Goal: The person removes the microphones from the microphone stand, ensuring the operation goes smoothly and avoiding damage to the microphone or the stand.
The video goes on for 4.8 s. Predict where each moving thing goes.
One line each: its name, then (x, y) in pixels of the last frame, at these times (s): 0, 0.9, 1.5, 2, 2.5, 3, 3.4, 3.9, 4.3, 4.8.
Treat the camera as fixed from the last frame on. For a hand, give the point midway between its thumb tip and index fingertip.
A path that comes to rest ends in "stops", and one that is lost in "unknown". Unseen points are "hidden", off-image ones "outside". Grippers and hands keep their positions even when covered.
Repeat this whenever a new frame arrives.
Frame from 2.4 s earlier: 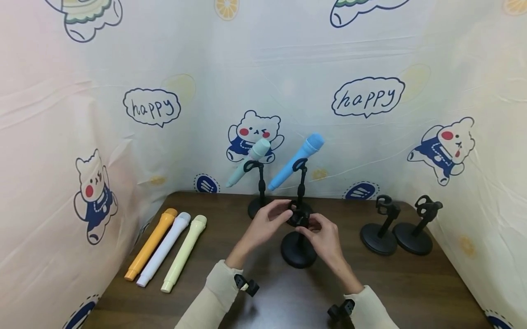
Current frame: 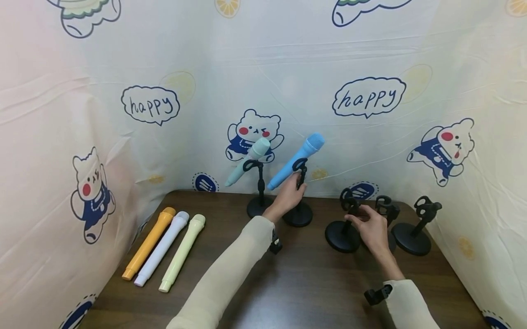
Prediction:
black microphone stand: (301, 190) (300, 191) (297, 194) (295, 197) (293, 208) (297, 225) (298, 233) stops
blue microphone: (296, 161) (296, 161) (294, 164) (290, 165) (286, 172) (290, 186) (293, 195) stops
left hand: (298, 178) (299, 177) (296, 178) (294, 182) (290, 193) (295, 206) (297, 215) (297, 216) (293, 217) (278, 202)
right hand: (344, 212) (344, 213) (346, 213) (349, 216) (330, 224) (304, 229) (292, 227) stops

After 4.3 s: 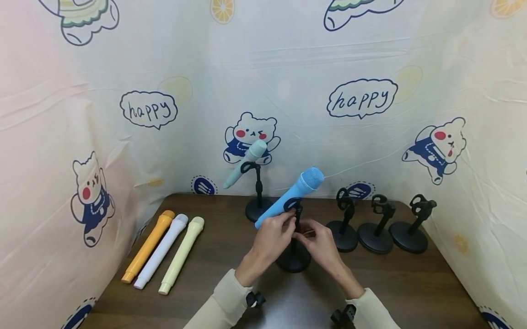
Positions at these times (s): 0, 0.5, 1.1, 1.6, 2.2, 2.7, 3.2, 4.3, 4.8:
left hand: (289, 217) (275, 201) (290, 197) (288, 197) (284, 198) (280, 200) (280, 201) (279, 188) (280, 188)

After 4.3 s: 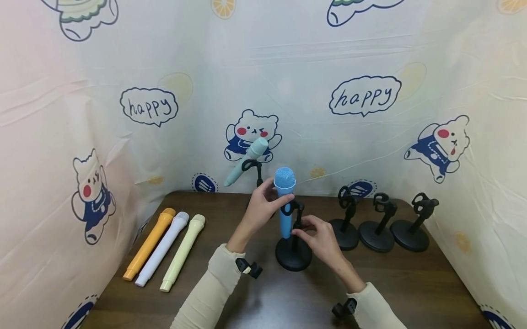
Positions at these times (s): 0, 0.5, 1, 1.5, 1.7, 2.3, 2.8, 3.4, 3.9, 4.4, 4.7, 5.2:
blue microphone: (286, 200) (286, 200) (286, 200) (285, 195) (286, 194) (285, 188) (285, 180) (282, 167) (275, 157) (262, 155) (257, 162) (243, 175)
left hand: (281, 187) (282, 187) (282, 186) (282, 182) (282, 181) (281, 175) (280, 164) (276, 151) (267, 139) (253, 135) (251, 139) (241, 152)

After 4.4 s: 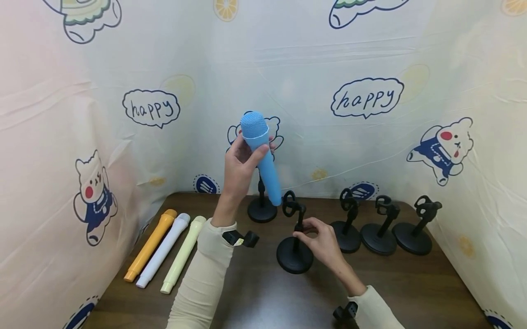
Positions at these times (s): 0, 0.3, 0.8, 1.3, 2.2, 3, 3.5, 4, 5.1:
blue microphone: (263, 156) (258, 163) (245, 177) (231, 188) (218, 205) (208, 221) (205, 230) (205, 235) (205, 244)
left hand: (255, 137) (252, 141) (242, 154) (231, 166) (220, 183) (213, 195) (208, 203) (204, 211) (203, 225)

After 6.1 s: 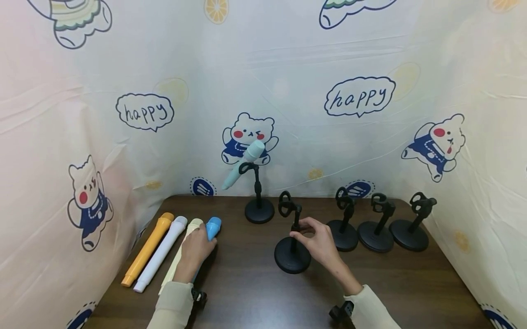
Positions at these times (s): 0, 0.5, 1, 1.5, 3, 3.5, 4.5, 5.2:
left hand: (200, 236) (199, 236) (203, 226) (232, 218) (281, 205) stops

